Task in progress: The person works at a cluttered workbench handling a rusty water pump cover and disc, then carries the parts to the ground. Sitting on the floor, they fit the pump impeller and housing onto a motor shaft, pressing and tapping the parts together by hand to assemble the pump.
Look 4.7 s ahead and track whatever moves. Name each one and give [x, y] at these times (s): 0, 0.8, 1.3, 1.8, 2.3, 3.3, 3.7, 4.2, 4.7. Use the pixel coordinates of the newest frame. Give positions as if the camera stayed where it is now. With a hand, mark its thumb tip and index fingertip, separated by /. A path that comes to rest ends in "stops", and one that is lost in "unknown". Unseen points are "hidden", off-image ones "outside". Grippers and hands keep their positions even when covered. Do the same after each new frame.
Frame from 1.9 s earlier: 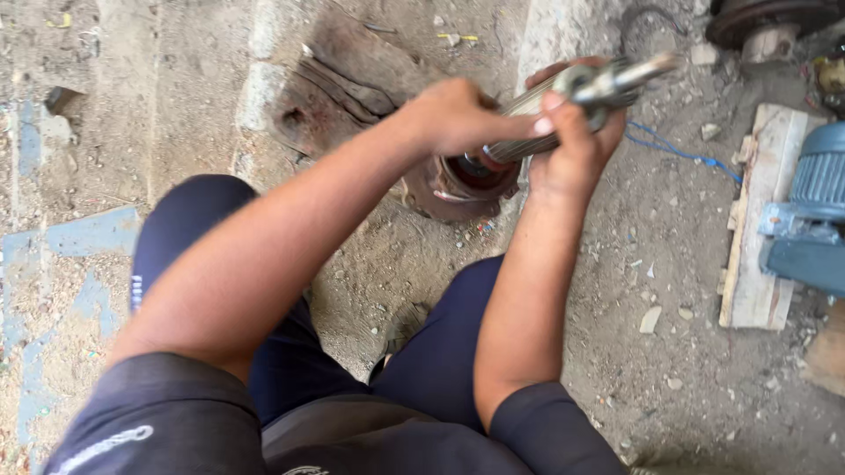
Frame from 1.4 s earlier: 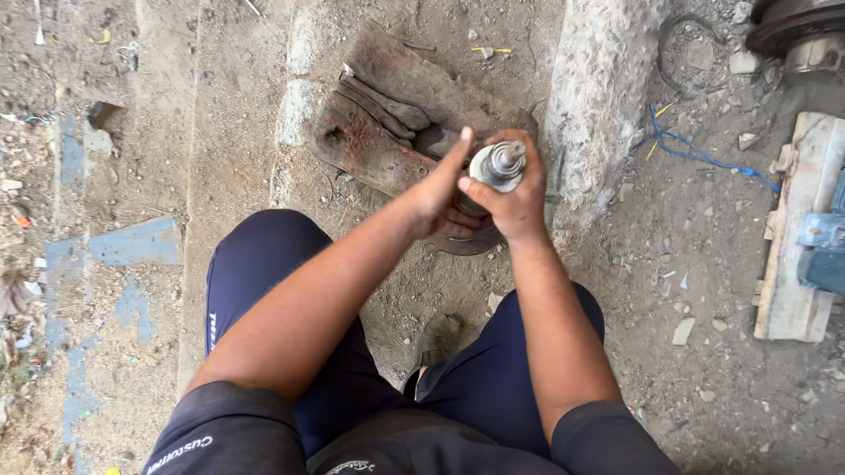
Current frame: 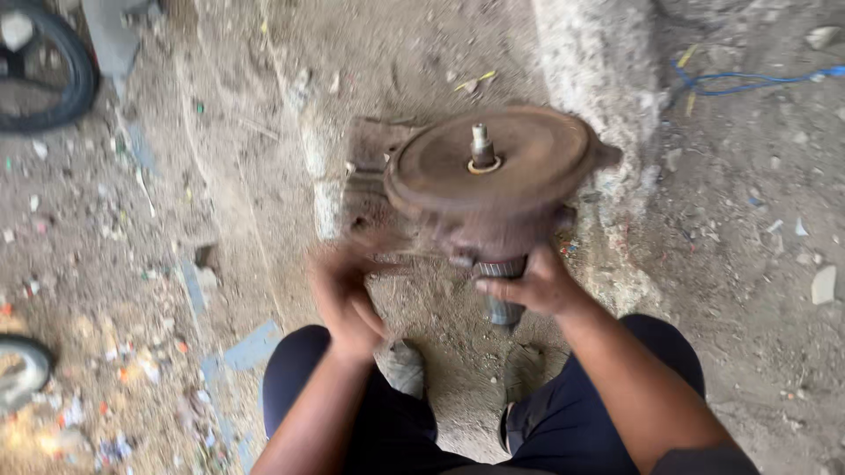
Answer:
steel rotor shaft with rusty round pump housing: [495, 211] [449, 236] [450, 209] [456, 207] [457, 218] [394, 288] [456, 280] [410, 262] [441, 272]
left hand: [411, 303]/[417, 229] [394, 231]/[419, 214] [402, 215]/[414, 208] [414, 206]/[424, 200] [420, 219]/[421, 220] [353, 312]/[350, 268] [356, 264]/[355, 234] [402, 299]/[370, 250] [442, 279]/[428, 242]
right hand: [478, 285]/[479, 231] [501, 226]/[489, 217] [478, 208]/[490, 184] [495, 206]/[495, 178] [522, 205]/[503, 198] [448, 275]/[456, 244] [448, 287]/[455, 257] [427, 263]/[436, 232] [431, 288]/[438, 259]

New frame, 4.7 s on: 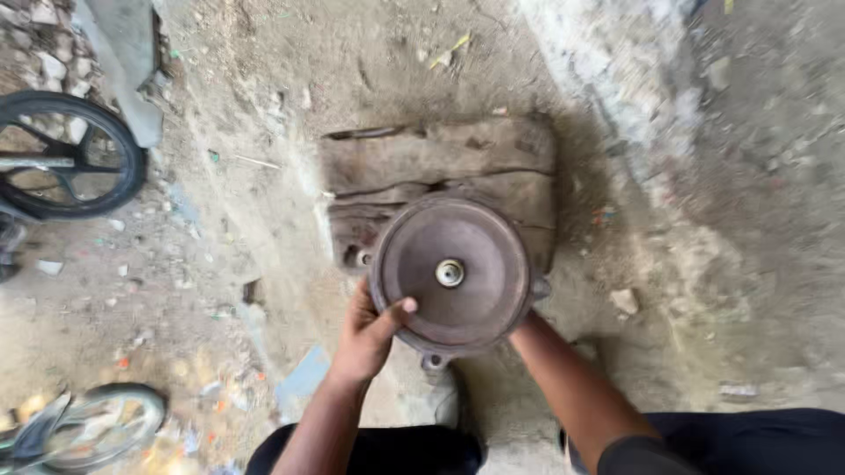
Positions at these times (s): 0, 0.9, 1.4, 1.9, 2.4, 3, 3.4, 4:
steel rotor shaft with rusty round pump housing: [450, 274] [457, 237] [449, 205] [453, 235] [453, 194] [480, 246] [483, 220] [468, 253]
left hand: [422, 292]/[406, 251] [401, 267]/[393, 226] [363, 277]/[357, 224] [406, 264]/[405, 245] [320, 306]/[328, 266] [438, 291]/[437, 269] [351, 369]/[352, 305] [429, 299]/[429, 284]
right hand: [457, 290]/[459, 257] [466, 249]/[474, 218] [451, 204]/[467, 171] [448, 250]/[455, 216] [476, 209]/[494, 177] [454, 268]/[457, 235] [502, 218]/[524, 189] [455, 278]/[456, 246]

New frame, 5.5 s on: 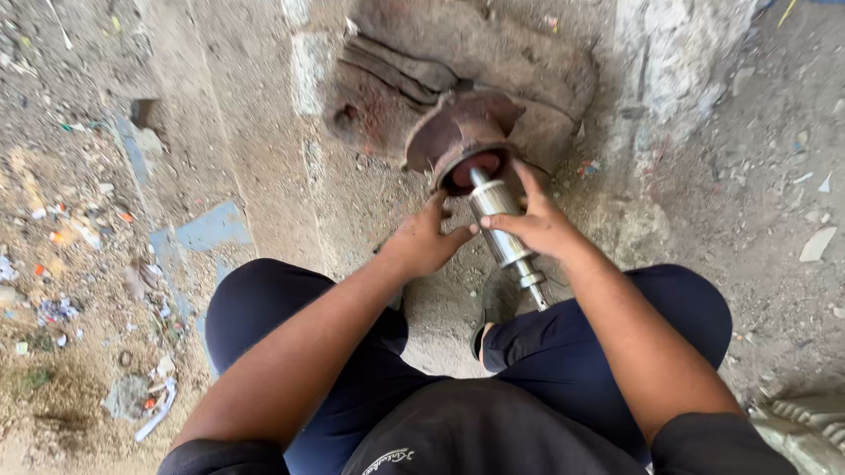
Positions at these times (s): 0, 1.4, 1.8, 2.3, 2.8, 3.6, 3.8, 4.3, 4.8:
steel rotor shaft with rusty round pump housing: [486, 189] [503, 205] [526, 198] [535, 188] [524, 175] [493, 172] [482, 181] [487, 170] [486, 155]
left hand: [473, 226]/[437, 187] [508, 256]/[480, 205] [526, 259]/[505, 192] [546, 248]/[494, 184] [550, 216]/[496, 163] [477, 142]/[491, 164] [474, 139]/[496, 175] [487, 117]/[504, 156] [474, 110]/[484, 134]
right hand: [484, 220]/[514, 155] [517, 231]/[522, 182] [543, 218]/[541, 176] [539, 209]/[540, 176] [522, 195]/[531, 171] [521, 134]/[494, 188] [498, 138]/[478, 176] [527, 127]/[484, 116] [450, 165]/[475, 115]

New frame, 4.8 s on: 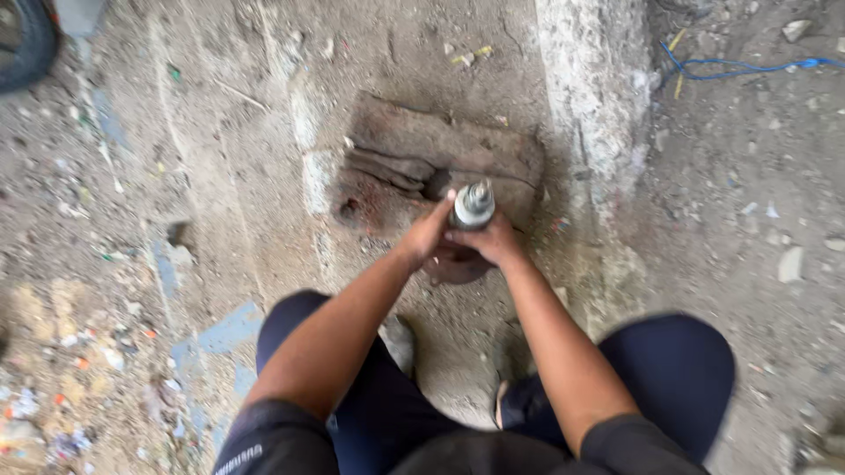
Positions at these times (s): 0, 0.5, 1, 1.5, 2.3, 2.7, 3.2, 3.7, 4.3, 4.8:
steel rotor shaft with rusty round pump housing: [467, 224] [463, 232] [467, 243] [513, 224] [450, 255] [443, 247] [445, 254] [455, 247] [537, 228] [455, 226]
left hand: [451, 190]/[465, 209] [445, 199]/[450, 218] [455, 210]/[458, 223] [385, 184]/[383, 155] [447, 293]/[460, 215] [449, 281]/[448, 189] [456, 287]/[446, 201] [467, 275]/[439, 206] [475, 335]/[414, 254] [513, 436]/[481, 382]
right hand: [437, 234]/[453, 194] [441, 250]/[446, 199] [439, 254]/[459, 214] [490, 250]/[520, 199] [424, 267]/[444, 222] [440, 260]/[440, 212] [439, 256]/[445, 224] [434, 262]/[448, 211] [527, 255]/[572, 188] [440, 236]/[456, 196]

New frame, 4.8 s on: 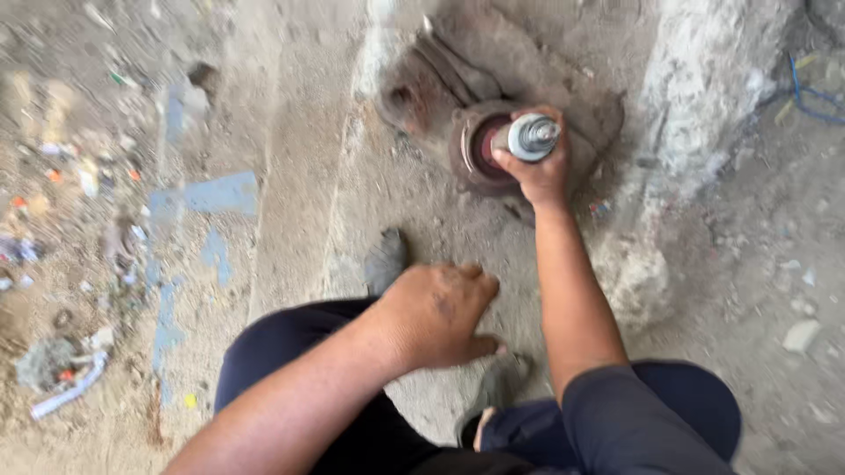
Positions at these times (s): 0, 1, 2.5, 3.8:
steel rotor shaft with rusty round pump housing: [511, 142] [506, 166] [622, 168] [723, 286]
left hand: [499, 358]/[483, 298] [495, 332]/[464, 288] [488, 303]/[457, 263] [597, 293]/[663, 181]
right hand: [490, 148]/[527, 109] [487, 169]/[516, 129] [636, 179]/[719, 124] [786, 315]/outside

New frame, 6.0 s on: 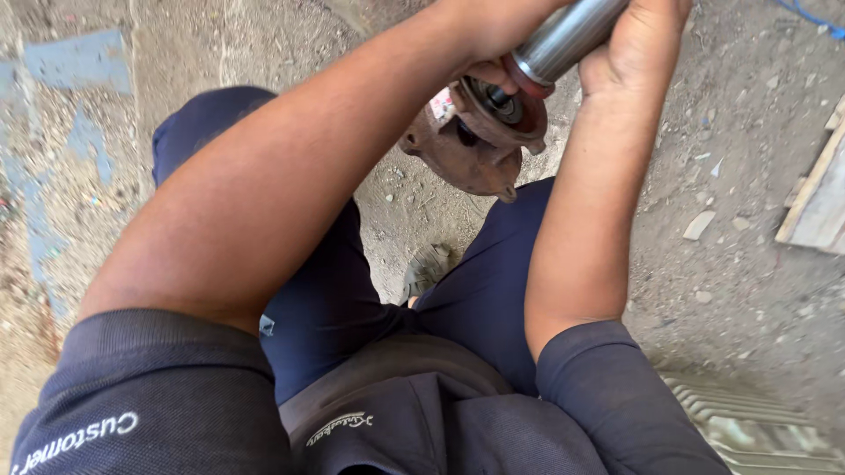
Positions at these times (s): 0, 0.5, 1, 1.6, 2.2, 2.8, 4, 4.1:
steel rotor shaft with rusty round pump housing: [528, 77] [548, 44] [507, 54] [467, 63] [575, 22] [470, 68] [463, 48] [460, 43]
left hand: outside/[561, 36] outside outside [428, 18]/outside [408, 57]/[362, 3] [410, 46]/[371, 4] outside outside

